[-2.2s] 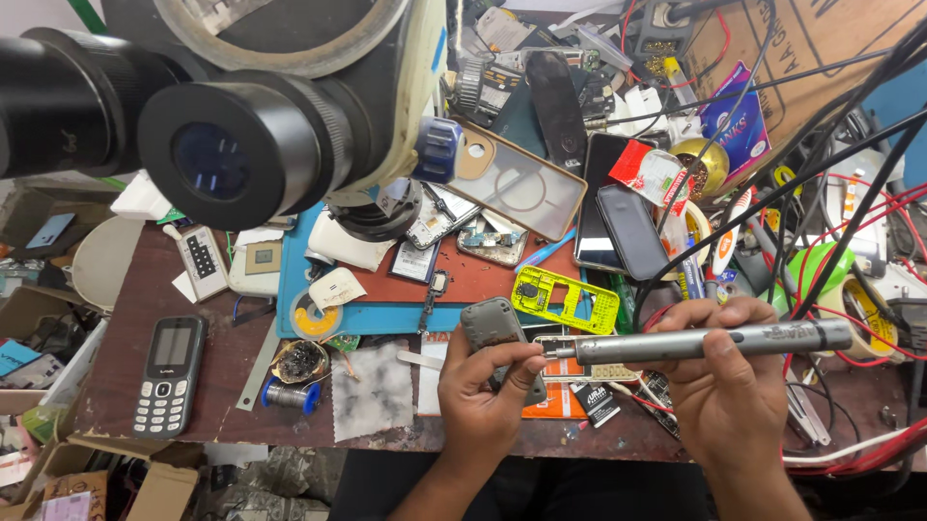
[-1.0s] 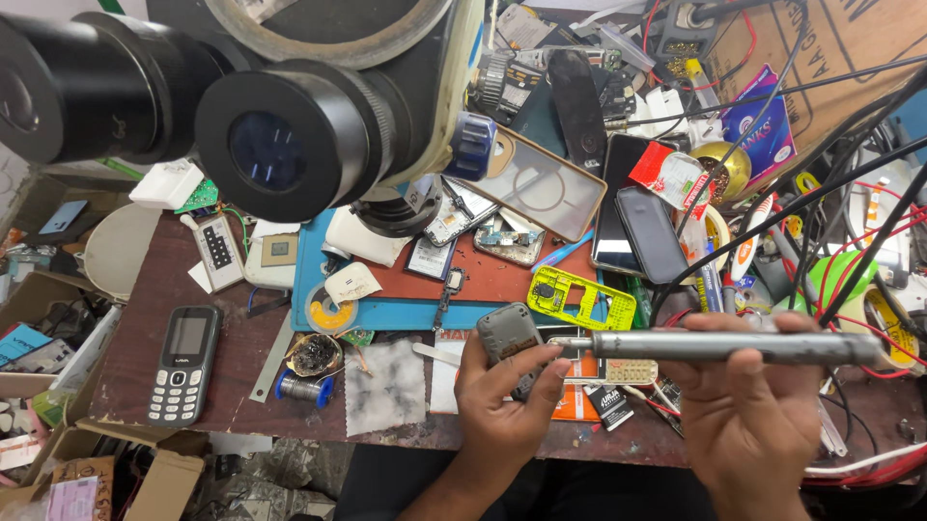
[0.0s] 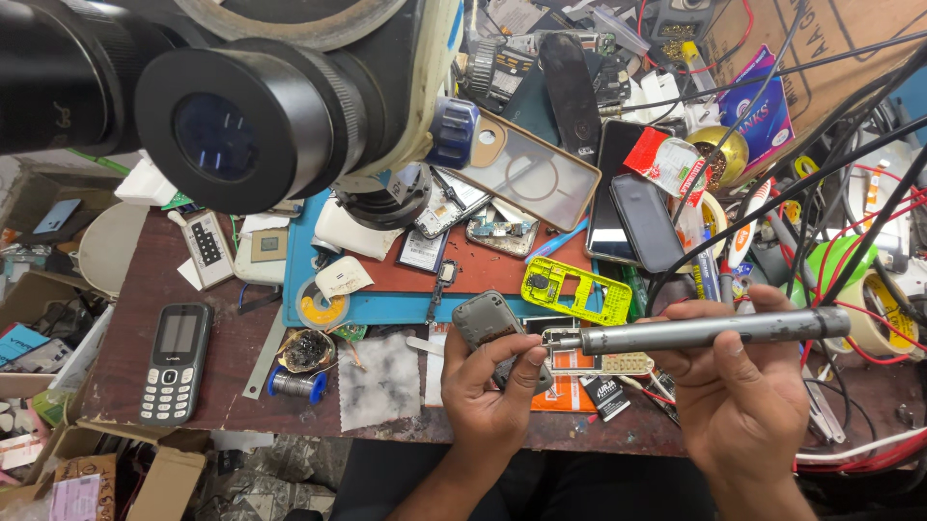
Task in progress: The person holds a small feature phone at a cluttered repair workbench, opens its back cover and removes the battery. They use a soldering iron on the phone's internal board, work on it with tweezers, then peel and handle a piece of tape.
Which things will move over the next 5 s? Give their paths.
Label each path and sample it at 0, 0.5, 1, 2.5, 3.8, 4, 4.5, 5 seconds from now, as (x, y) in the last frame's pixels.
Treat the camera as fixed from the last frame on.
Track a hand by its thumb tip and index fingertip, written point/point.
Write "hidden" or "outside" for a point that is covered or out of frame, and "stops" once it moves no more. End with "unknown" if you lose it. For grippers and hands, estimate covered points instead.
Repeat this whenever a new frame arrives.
gray feature phone body: (498, 339) (493, 334) (539, 331) (542, 340) (538, 336) (538, 337) (528, 326) (527, 334)
silver electric screwdriver: (701, 331) (663, 341) (711, 438) (691, 446) (709, 454) (745, 478) (654, 391) (615, 394)
left hand: (544, 355)/(537, 341) (523, 345)/(522, 334) (557, 352)/(515, 289) (554, 357)/(529, 301) (551, 355)/(524, 293) (556, 355)/(525, 296) (513, 344)/(526, 313) (518, 356)/(529, 326)
right hand: (730, 334)/(750, 298) (693, 349)/(712, 316) (732, 466)/(819, 424) (647, 441)/(738, 448) (669, 481)/(767, 470) (731, 489)/(803, 431) (619, 411)/(646, 319) (581, 415)/(586, 340)

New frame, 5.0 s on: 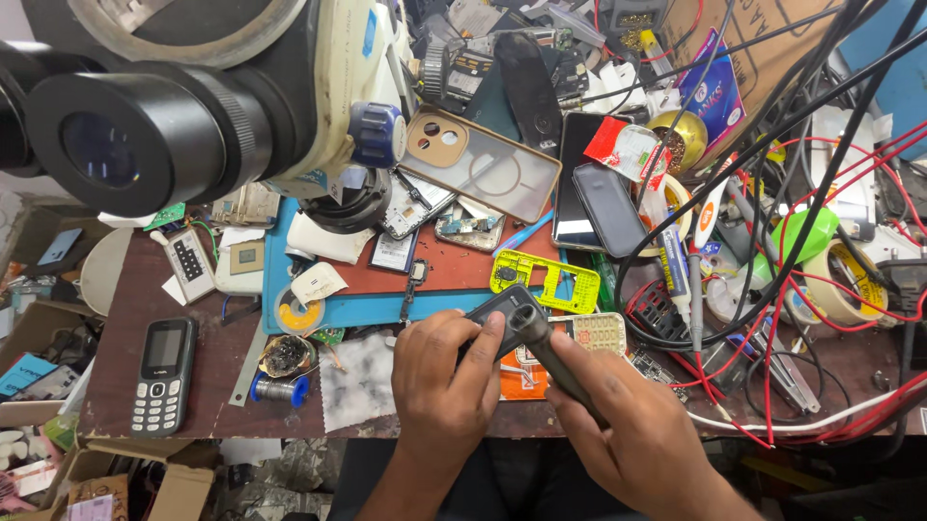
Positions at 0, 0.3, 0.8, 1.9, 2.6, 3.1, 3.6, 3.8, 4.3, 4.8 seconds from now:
gray feature phone body: (497, 323) (492, 323) (512, 337) (437, 315) (437, 320) (463, 315) (470, 313) stops
silver electric screwdriver: (565, 370) (558, 362) (594, 339) (737, 334) (708, 261) (706, 269) stops
black phone battery: (581, 381) (581, 381) (581, 381) (581, 381) (581, 381) (583, 375) (628, 364) (662, 374) (626, 394) (536, 377)
left hand: (491, 346)/(496, 315) (487, 348)/(487, 318) (526, 350)/(517, 324) (450, 317)/(431, 292) (486, 337)/(424, 289) (499, 340)/(443, 278) (494, 357)/(442, 271) (498, 360)/(454, 278) (496, 363)/(451, 283) (496, 345)/(433, 281)
right hand: (554, 398)/(551, 324) (558, 390)/(550, 324) (587, 369)/(620, 285) (726, 354)/(733, 307) (689, 284)/(711, 239) (576, 399)/(592, 358) (655, 370)/(660, 356) (674, 368)/(653, 353) (638, 375)/(625, 367) (561, 385)/(559, 372)

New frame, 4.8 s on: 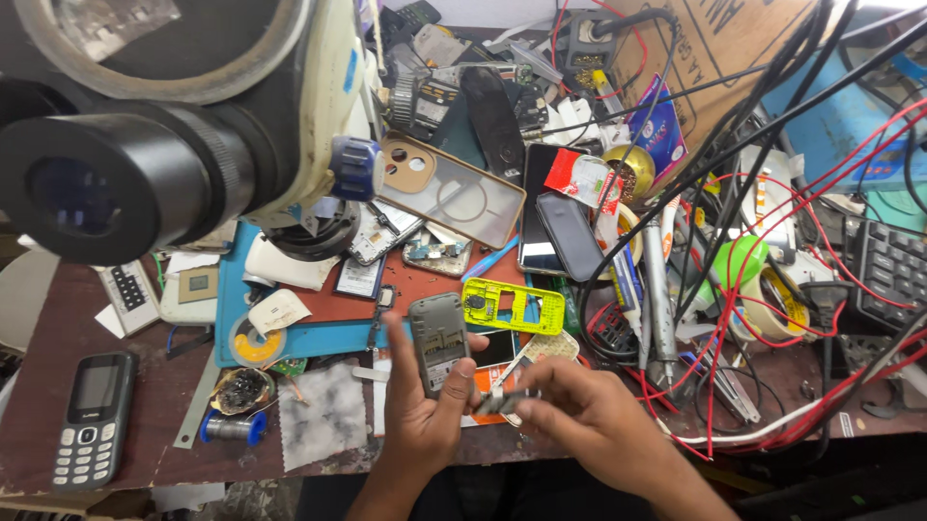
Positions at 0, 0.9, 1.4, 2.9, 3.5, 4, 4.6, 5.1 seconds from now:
gray feature phone body: (440, 344) (379, 347) (365, 337) (486, 366) (494, 358) (498, 360) (501, 362) (506, 365)
black phone battery: (504, 402) (414, 375) (396, 362) (515, 406) (512, 397) (518, 390) stops
cream phone front housing: (539, 365) (539, 365) (532, 377) (485, 215) stops
long metal tweezers: (377, 375) (377, 375) (377, 375) hidden (647, 404) (652, 399) (650, 415) (650, 411)
left hand: (463, 372)/(399, 307) (431, 371)/(421, 371) (395, 347)/(405, 350) (521, 414)/(525, 389) (513, 399)/(513, 387) (514, 399)/(524, 374) (517, 401)/(527, 374) (517, 406)/(529, 376)
right hand: (527, 408)/(524, 395) (749, 303)/(759, 288) (541, 419)/(517, 400) (709, 446)/(693, 405) (581, 393)/(583, 387) (572, 397)/(595, 389) (568, 400)/(594, 398) (566, 401)/(594, 399)

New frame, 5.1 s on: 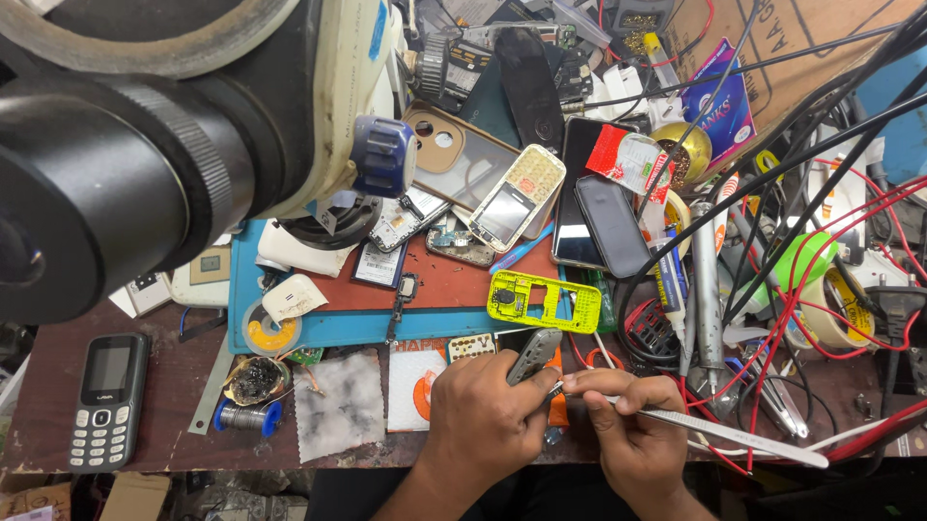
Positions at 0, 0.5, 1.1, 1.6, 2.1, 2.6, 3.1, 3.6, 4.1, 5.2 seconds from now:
long metal tweezers: (692, 423) (696, 425) (697, 416) (697, 410) (692, 438) (684, 471) (682, 469) (682, 474) (670, 478) (674, 478)
right hand: (593, 398)/(624, 398) (592, 399)/(627, 402) (594, 394)/(628, 395) (596, 393)/(628, 394) (593, 404)/(619, 407) (583, 408)/(616, 424) (582, 405)/(617, 422) (580, 405)/(616, 425) stops

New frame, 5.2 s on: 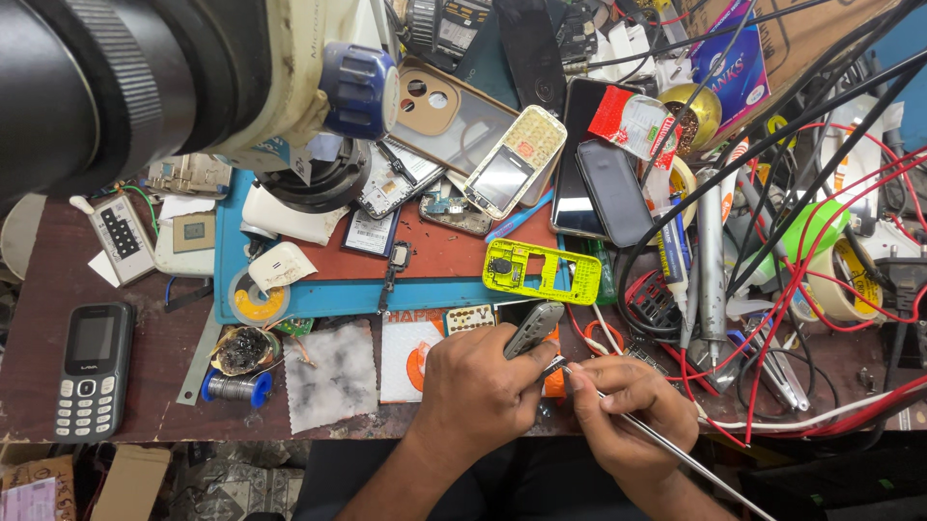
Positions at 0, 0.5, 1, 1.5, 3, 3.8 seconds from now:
long metal tweezers: (669, 447) (667, 448) (656, 455) (663, 452) (666, 453) (655, 461)

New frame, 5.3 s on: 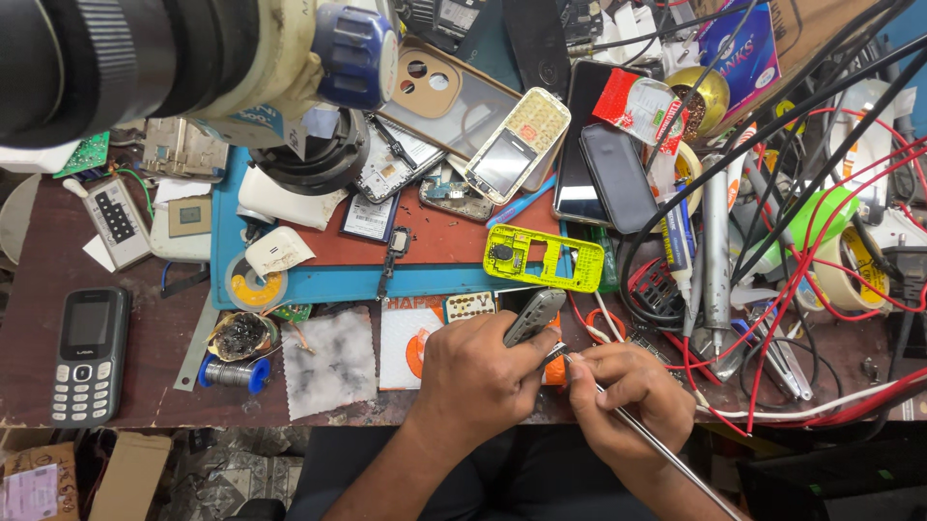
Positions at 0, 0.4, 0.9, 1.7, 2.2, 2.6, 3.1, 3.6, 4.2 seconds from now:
long metal tweezers: (659, 446) (658, 445) (659, 447) (674, 440) stops
right hand: (572, 363)/(608, 396) (571, 362)/(608, 394) (605, 376)/(657, 390) (583, 377)/(632, 370) stops

